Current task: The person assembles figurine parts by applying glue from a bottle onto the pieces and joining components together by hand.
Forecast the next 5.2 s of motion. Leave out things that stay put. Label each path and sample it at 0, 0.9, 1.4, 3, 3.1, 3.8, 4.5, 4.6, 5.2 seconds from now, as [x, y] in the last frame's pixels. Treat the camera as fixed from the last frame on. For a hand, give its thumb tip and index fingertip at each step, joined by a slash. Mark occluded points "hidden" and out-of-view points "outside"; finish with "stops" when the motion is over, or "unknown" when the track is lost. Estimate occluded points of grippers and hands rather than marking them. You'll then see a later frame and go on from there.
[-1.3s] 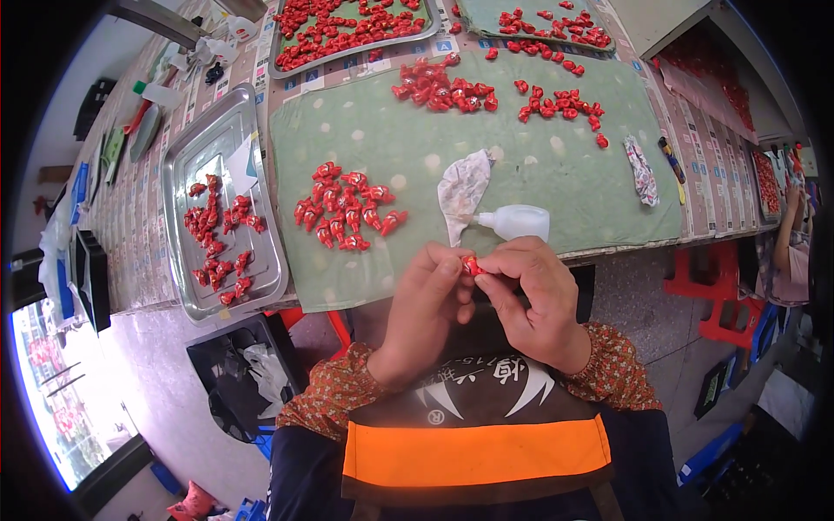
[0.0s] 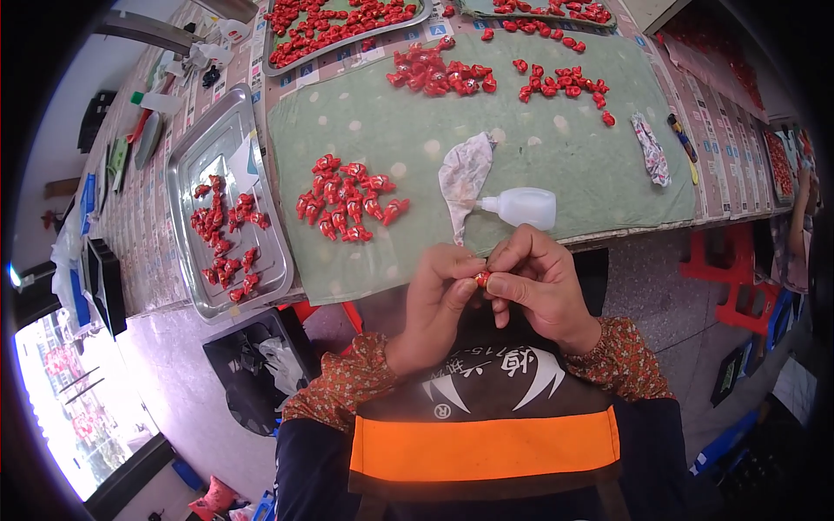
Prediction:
white plastic glue bottle: [524, 207] [524, 207] [524, 207] [524, 208] [526, 209] [559, 251] [552, 277] [553, 279] [546, 287]
assembled red figurine: [482, 279] [484, 281] [476, 270] hidden hidden [371, 159] stops
small red figurine part: hidden hidden hidden [437, 106] [438, 109] [456, 219] [458, 227] [459, 230] [462, 237]
left hand: [469, 284]/[473, 266] [471, 289]/[478, 269] [466, 278]/[469, 257] [435, 115]/[430, 103] [437, 118]/[432, 106] [432, 206]/[455, 201] [434, 221]/[463, 216] [434, 222]/[463, 222] [440, 227]/[462, 236]
right hand: [496, 280]/[504, 273] [497, 281]/[507, 276] [495, 264]/[498, 262] [531, 224]/[525, 185] [532, 224]/[528, 186] [543, 269]/[550, 219] [531, 287]/[541, 250] [531, 287]/[542, 252] [525, 293]/[534, 260]

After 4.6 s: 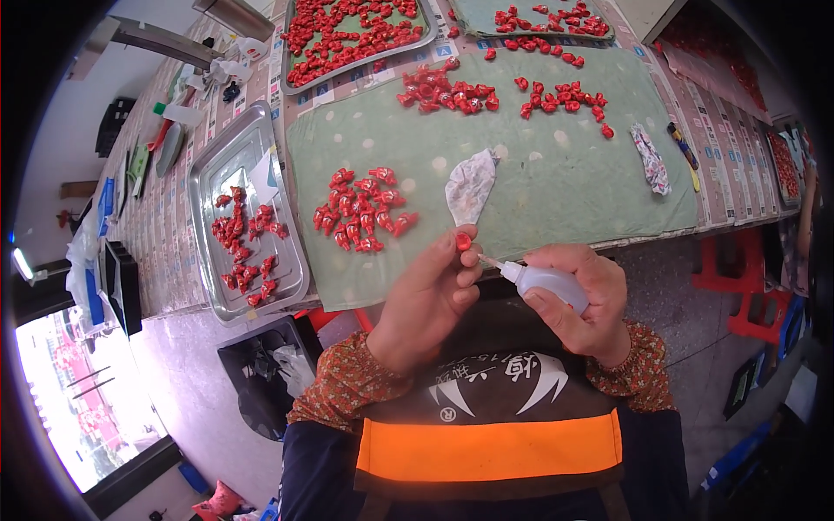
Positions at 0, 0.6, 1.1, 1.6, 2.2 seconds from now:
left hand: [440, 234]/[468, 234] [446, 239]/[466, 247] [447, 246]/[471, 246] stops

